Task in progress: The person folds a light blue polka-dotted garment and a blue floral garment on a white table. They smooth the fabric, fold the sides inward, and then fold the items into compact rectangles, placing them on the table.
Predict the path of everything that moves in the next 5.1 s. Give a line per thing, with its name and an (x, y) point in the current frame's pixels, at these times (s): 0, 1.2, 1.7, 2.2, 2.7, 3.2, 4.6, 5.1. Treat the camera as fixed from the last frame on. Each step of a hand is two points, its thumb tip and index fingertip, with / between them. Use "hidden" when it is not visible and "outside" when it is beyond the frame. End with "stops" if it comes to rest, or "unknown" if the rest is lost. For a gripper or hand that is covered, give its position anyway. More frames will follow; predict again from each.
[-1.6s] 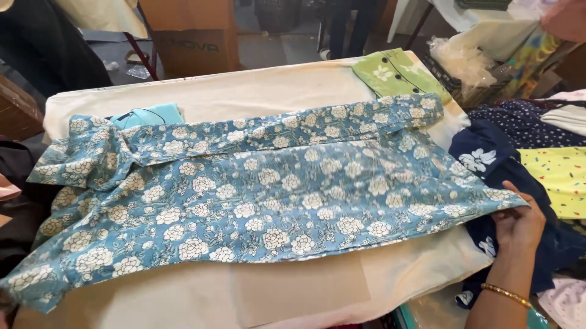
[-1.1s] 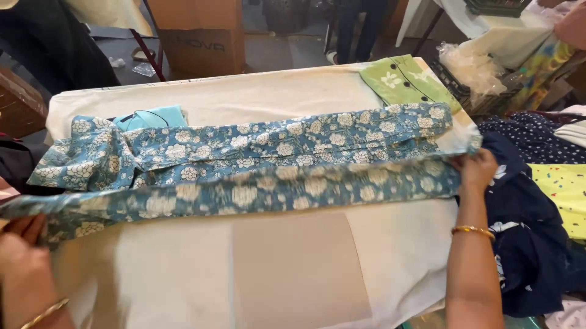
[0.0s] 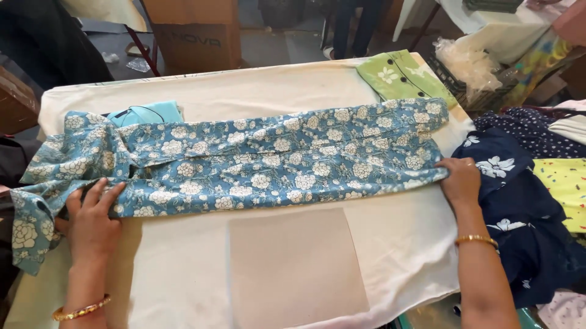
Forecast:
blue floral garment: (247, 164) (264, 190) (254, 187) (255, 187) (251, 195) (252, 193) (246, 183) (237, 183)
left hand: (112, 214)/(121, 189) (162, 183)/(143, 175) (106, 160)/(100, 151) (111, 180)/(88, 158) (133, 159)/(137, 146) (129, 151)/(124, 146) (284, 169)/(280, 145) (323, 162)/(321, 149)
right hand: (443, 173)/(438, 168) (424, 140)/(437, 130) (434, 128)/(439, 116) (450, 144)/(454, 136) (423, 134)/(419, 124) (424, 136)/(426, 128) (432, 160)/(448, 154) (387, 150)/(396, 142)

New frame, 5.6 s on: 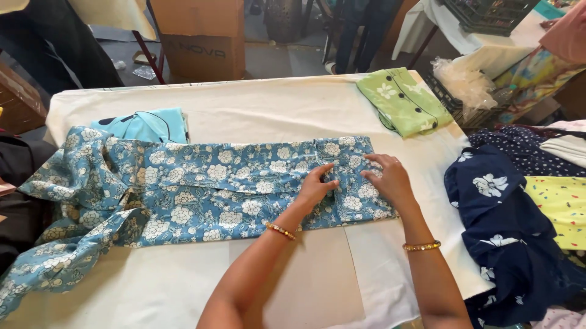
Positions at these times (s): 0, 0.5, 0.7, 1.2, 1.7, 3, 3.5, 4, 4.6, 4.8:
blue floral garment: (215, 192) (211, 191) (210, 192) (213, 190) (270, 192) (291, 190) (281, 191) (293, 185) (291, 188) (285, 192)
left hand: (338, 183)/(333, 163) (302, 183)/(298, 155) (291, 187)/(282, 154) (322, 202)/(317, 174) (253, 225)/(257, 192) (160, 198)/(173, 163) (126, 167)/(139, 158) (142, 159)/(151, 150) (144, 168)/(136, 146) (118, 242)/(95, 206)
right hand: (361, 173)/(365, 157) (338, 190)/(338, 168) (345, 179)/(353, 159) (356, 178)/(364, 151) (428, 167)/(442, 147) (203, 234)/(214, 179) (238, 236)/(233, 211) (313, 156)/(314, 145) (302, 164)/(311, 133) (286, 197)/(283, 165)

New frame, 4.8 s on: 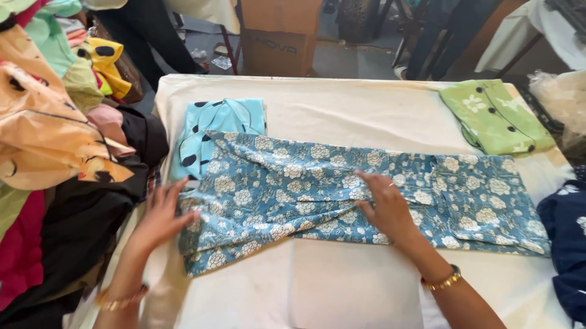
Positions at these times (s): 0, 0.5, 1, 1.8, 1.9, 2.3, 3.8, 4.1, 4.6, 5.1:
left hand: (199, 213)/(186, 178) (179, 238)/(187, 228) (170, 207)/(181, 188) (239, 207)/(247, 201) (251, 231)/(259, 216) (233, 196)/(225, 187) (194, 192)/(198, 186) (194, 195)/(199, 187) (193, 200)/(205, 189) (247, 190)/(255, 184)
right hand: (355, 202)/(358, 170) (266, 295)/(248, 268) (235, 266)/(221, 239) (286, 150)/(281, 136) (292, 126)/(286, 114) (302, 114)/(313, 82) (382, 150)/(376, 156) (365, 181)/(371, 152) (374, 205)/(370, 184) (374, 208)/(372, 204)

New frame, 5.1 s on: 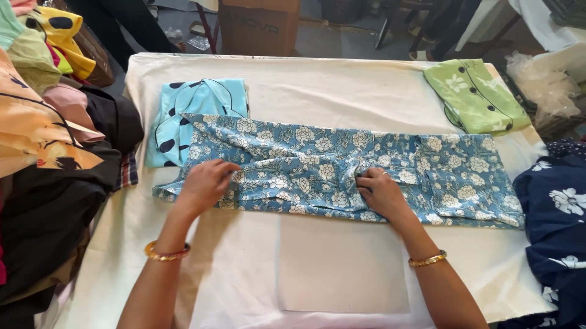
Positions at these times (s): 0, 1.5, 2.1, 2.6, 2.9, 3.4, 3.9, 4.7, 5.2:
blue floral garment: (339, 174) (339, 174) (342, 175) (336, 175) (337, 171) (328, 174) (327, 174) (317, 175) (313, 173)
left hand: (229, 177)/(237, 170) (234, 185)/(262, 167) (299, 207)/(310, 182) (273, 200)/(278, 173) (298, 197)/(303, 168) (346, 211)/(352, 183) (345, 212)/(351, 182) (397, 182)/(387, 154) (391, 176)/(390, 146)
right hand: (359, 189)/(357, 185) (358, 183)/(354, 163) (316, 208)/(318, 173) (332, 207)/(331, 178) (400, 181)/(407, 157) (433, 185)/(428, 164) (413, 178)/(425, 165) (428, 171)/(442, 157) (469, 185)/(487, 177)

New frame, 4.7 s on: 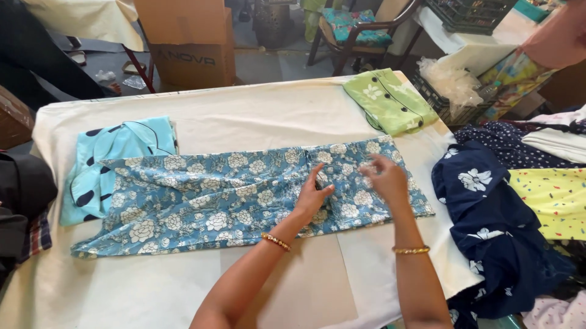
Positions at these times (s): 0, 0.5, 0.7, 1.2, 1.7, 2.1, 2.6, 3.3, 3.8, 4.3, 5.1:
blue floral garment: (256, 196) (254, 194) (251, 193) (215, 196) (233, 197) (231, 200) (250, 199) (251, 198) (246, 199) (244, 193) (236, 198)
left hand: (333, 189)/(321, 164) (324, 185)/(317, 157) (329, 181)/(323, 167) (278, 176)/(272, 163) (337, 175)/(343, 165) (342, 161)/(359, 165) (318, 170)/(311, 154) (328, 175)/(311, 148) (326, 179)/(318, 147) (264, 182)/(254, 148) (290, 202)/(285, 177)
right hand: (358, 174)/(369, 159) (399, 180)/(415, 170) (395, 174)/(408, 162) (290, 192)/(287, 174) (393, 168)/(403, 148) (342, 181)/(359, 145) (397, 171)/(401, 154) (324, 208)/(329, 180) (355, 177)/(360, 161) (346, 185)/(348, 172) (325, 215)/(324, 183)

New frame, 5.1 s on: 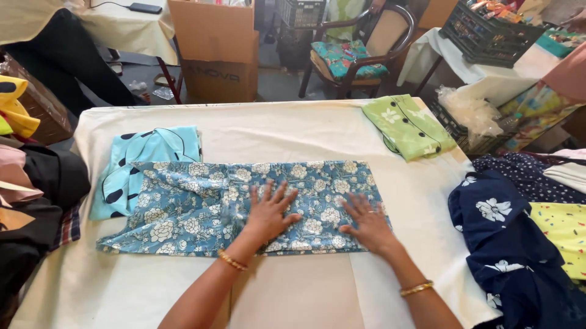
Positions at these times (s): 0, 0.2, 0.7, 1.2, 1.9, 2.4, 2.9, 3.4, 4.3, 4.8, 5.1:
blue floral garment: (252, 208) (247, 208) (245, 208) (254, 204) (218, 202) (202, 203) (192, 212) (175, 196) (293, 143) (286, 194) (288, 202)
left hand: (304, 216)/(300, 190) (281, 198)/(271, 175) (267, 184)/(258, 166) (258, 183)/(252, 166) (173, 210)/(183, 201) (177, 235)/(182, 213) (115, 243)/(83, 222) (105, 212)/(92, 210) (231, 163)/(249, 149) (237, 157)/(240, 150) (250, 150)/(240, 136)
right hand: (337, 231)/(338, 199) (354, 213)/(364, 188) (339, 182)/(350, 165) (361, 196)/(378, 173) (195, 175)/(188, 158) (188, 149)/(188, 145) (126, 167)/(122, 150) (180, 126)/(177, 116) (361, 168)/(361, 161) (329, 167)/(330, 162) (316, 158)/(324, 146)

